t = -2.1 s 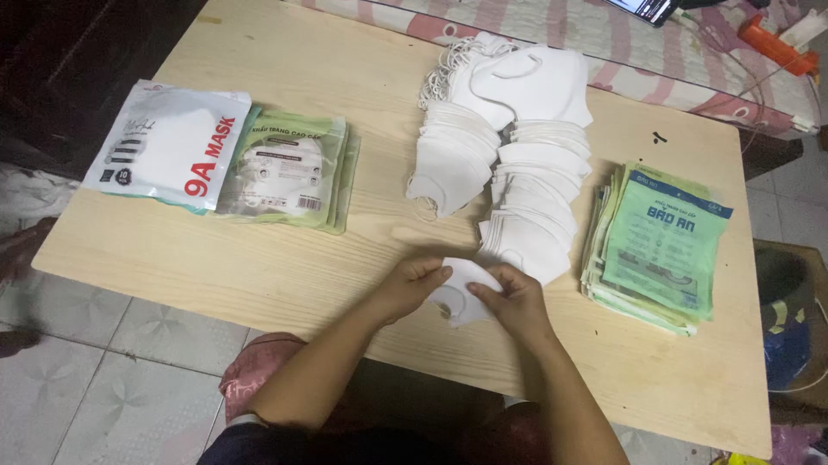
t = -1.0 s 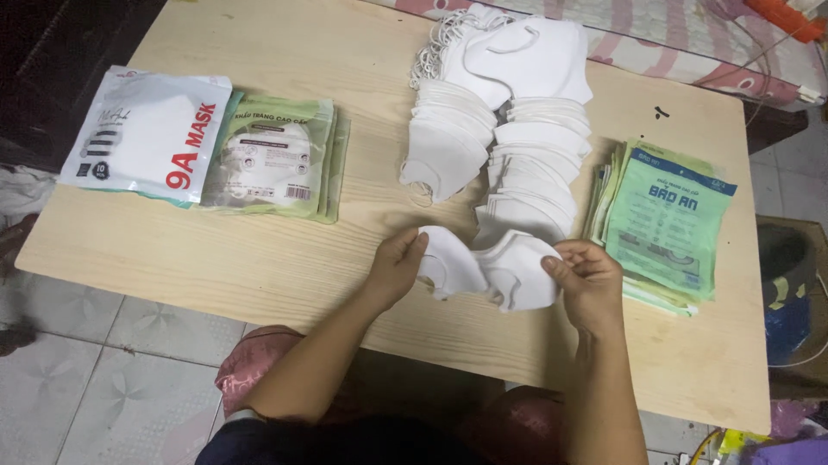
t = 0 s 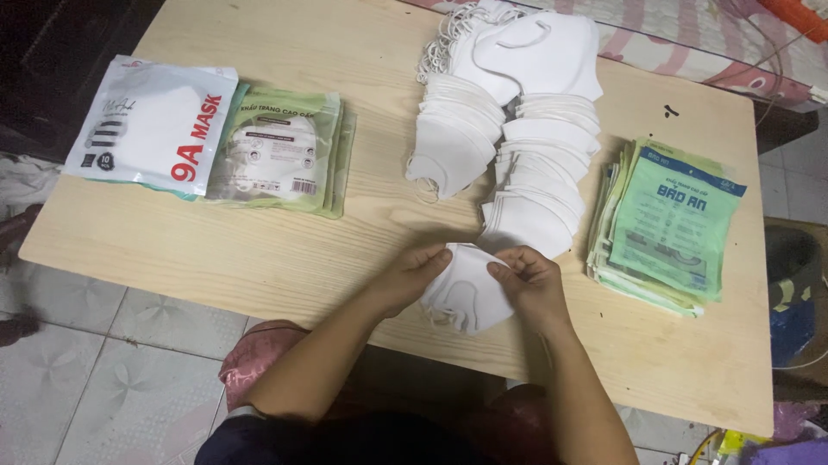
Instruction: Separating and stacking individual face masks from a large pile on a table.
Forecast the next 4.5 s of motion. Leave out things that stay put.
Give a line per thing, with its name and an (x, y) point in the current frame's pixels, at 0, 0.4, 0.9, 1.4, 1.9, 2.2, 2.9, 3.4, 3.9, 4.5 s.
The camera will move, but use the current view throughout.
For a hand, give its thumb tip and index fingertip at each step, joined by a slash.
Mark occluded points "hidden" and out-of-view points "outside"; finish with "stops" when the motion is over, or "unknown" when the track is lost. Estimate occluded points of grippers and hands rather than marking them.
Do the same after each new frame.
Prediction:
white face mask: (475, 289) (495, 276) (474, 293) hidden hidden hidden hidden hidden hidden hidden
white face mask: hidden hidden (529, 227) (525, 228) (533, 237) (489, 283) hidden hidden hidden hidden
white face mask: hidden hidden hidden hidden hidden (528, 223) (528, 223) (524, 226) (532, 241) (487, 275)
left hand: (450, 251)/(468, 258) (439, 242)/(452, 254) (450, 251)/(468, 258) (446, 250)/(458, 257) (440, 247)/(452, 246) stops
right hand: (491, 268)/(494, 259) (518, 261)/(521, 256) (483, 269)/(489, 263) (533, 234)/(552, 213) (559, 236)/(563, 233) (501, 264)/(506, 258) (517, 229)/(531, 222) (530, 237)/(536, 228) (554, 236)/(565, 226) (500, 260)/(502, 247)

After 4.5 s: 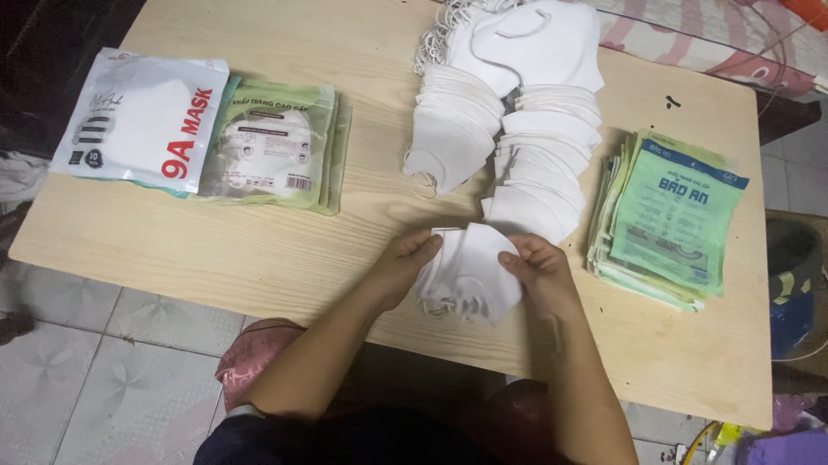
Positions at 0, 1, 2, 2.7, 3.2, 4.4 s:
white face mask: (530, 217) (483, 282) hidden hidden hidden hidden
white face mask: hidden (527, 218) (517, 221) (497, 262) (473, 262) hidden
left hand: (439, 236)/(453, 235) (448, 243)/(460, 242) (431, 247)/(429, 214) (433, 231)/(449, 232) (442, 237)/(453, 249) (444, 248)/(444, 263)
right hand: (500, 255)/(502, 240) (495, 261)/(496, 258) (524, 233)/(545, 210) (514, 261)/(524, 240) (482, 256)/(485, 245) (513, 232)/(522, 220)

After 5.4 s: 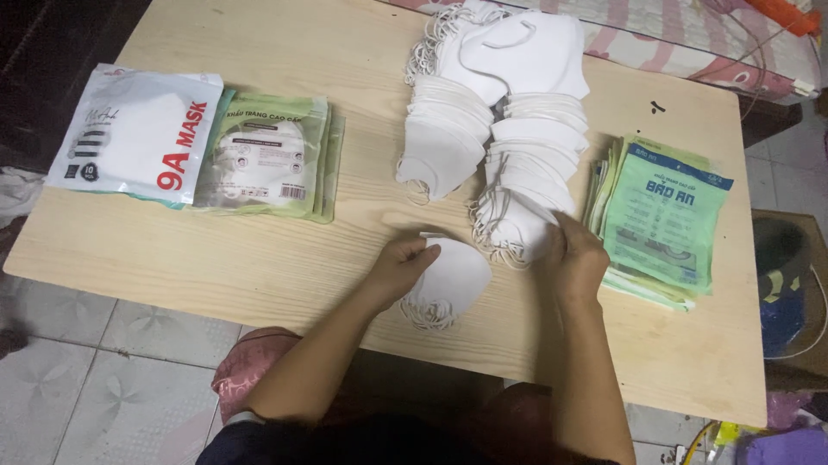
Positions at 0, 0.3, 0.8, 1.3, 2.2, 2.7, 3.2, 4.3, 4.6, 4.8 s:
white face mask: (528, 220) (530, 219) (493, 270) (467, 282) hidden hidden hidden hidden hidden hidden
white face mask: hidden hidden hidden (531, 216) (524, 225) (492, 274) (474, 274) hidden hidden hidden
left hand: (434, 250)/(438, 260) (434, 249)/(439, 258) (438, 237)/(439, 257) (443, 243)/(449, 261) (435, 242)/(433, 258) (436, 242)/(448, 242) (440, 246)/(453, 246) (438, 249)/(450, 247) stops
right hand: (557, 225)/(555, 215) (559, 222)/(558, 218) (518, 255)/(519, 250) (480, 264)/(479, 261) (536, 226)/(551, 227) (516, 260)/(524, 248) (494, 260)/(496, 253) (497, 245)/(501, 240) (537, 233)/(560, 205) (551, 224)/(558, 222)

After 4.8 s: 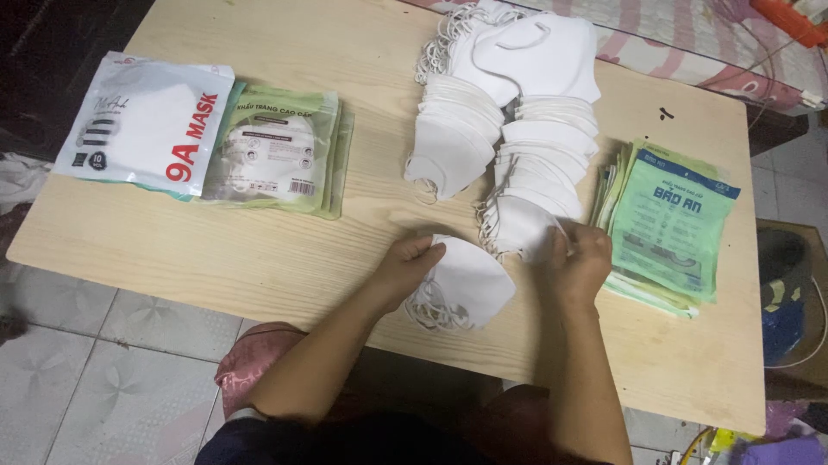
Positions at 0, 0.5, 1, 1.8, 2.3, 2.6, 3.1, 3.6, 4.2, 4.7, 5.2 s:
small stack of white face masks: (463, 280) (444, 279) (458, 278) (462, 281) (445, 283) (460, 276) (462, 280) stops
white face mask: (528, 226) (491, 266) (468, 274) hidden hidden hidden hidden hidden hidden hidden hidden
white face mask: hidden hidden (531, 218) (529, 220) (494, 265) (473, 268) hidden hidden hidden hidden hidden
white face mask: hidden hidden hidden hidden hidden hidden hidden hidden (539, 215) (539, 215) (535, 244)
left hand: (444, 248)/(452, 250) (443, 243)/(452, 243) (445, 246)/(454, 245) (444, 251)/(450, 250) (444, 245)/(453, 243) (441, 242)/(451, 238) (442, 251)/(448, 247) (436, 259)/(450, 252) (444, 246)/(448, 257) (437, 249)/(440, 263) (443, 240)/(458, 235)
right hand: (560, 229)/(567, 227) (519, 254)/(524, 254) (495, 264)/(501, 264) (548, 235)/(566, 223) (518, 256)/(522, 249) (494, 264)/(501, 264) (538, 235)/(573, 205) (566, 238)/(574, 238) (507, 245)/(510, 246) (553, 224)/(592, 199) (571, 237)/(576, 234)

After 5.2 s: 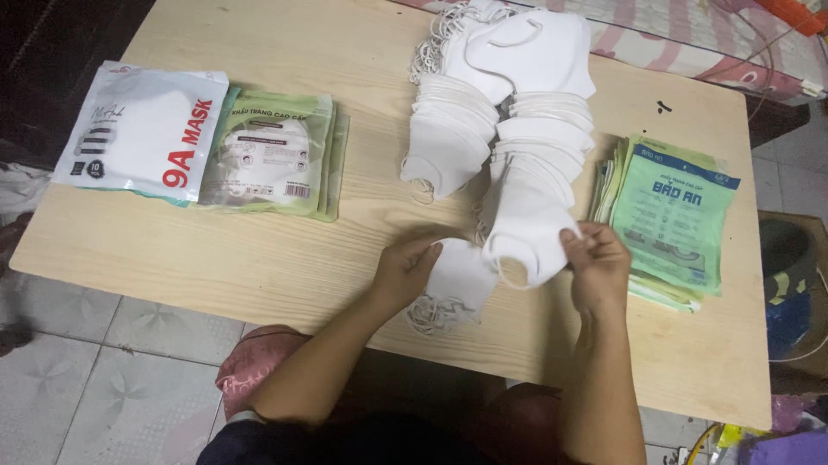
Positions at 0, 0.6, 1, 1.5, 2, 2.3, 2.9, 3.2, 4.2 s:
white face mask: (530, 239) (470, 270) hidden hidden hidden hidden hidden hidden hidden
white face mask: hidden (528, 207) (528, 207) (524, 212) (495, 272) (478, 278) hidden hidden hidden
white face mask: hidden hidden hidden hidden hidden (523, 206) (523, 206) (519, 210) (483, 272)
left hand: (438, 237)/(453, 232) (431, 242)/(448, 250) (435, 247)/(450, 243) (433, 246)/(444, 250) (437, 246)/(449, 250) (443, 251)/(454, 248) (442, 250)/(451, 248) stops
right hand: (567, 231)/(572, 229) (503, 258)/(506, 254) (534, 224)/(544, 216) (553, 223)/(566, 223) (522, 264)/(526, 259) (500, 270)/(504, 265) (535, 229)/(566, 210) (548, 225)/(559, 221) (511, 264)/(513, 255)

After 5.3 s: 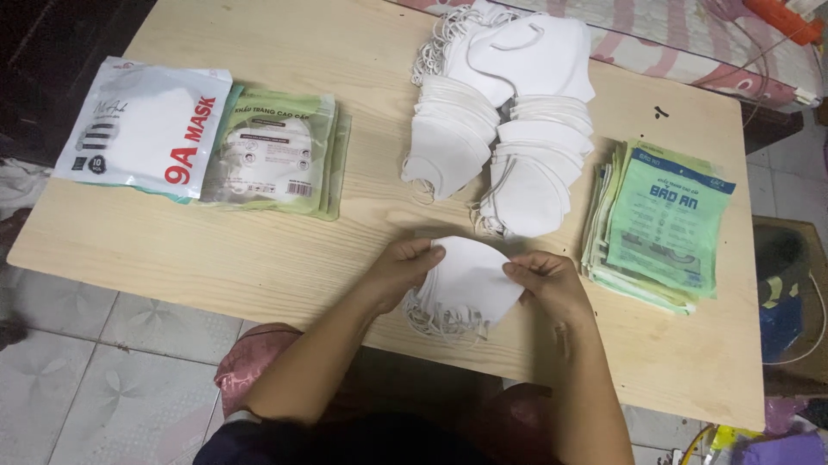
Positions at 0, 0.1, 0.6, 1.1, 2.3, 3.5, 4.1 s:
left hand: (441, 253)/(450, 252) (443, 254)/(449, 255) (442, 253)/(450, 251) (441, 256)/(449, 256) (444, 259)/(445, 261) (436, 274)/(453, 268) (438, 278)/(452, 269)
right hand: (507, 269)/(508, 264) (504, 267)/(505, 265) (543, 230)/(574, 216) (553, 225)/(561, 225) (520, 253)/(521, 253) (549, 219)/(566, 215) (549, 220)/(565, 214)

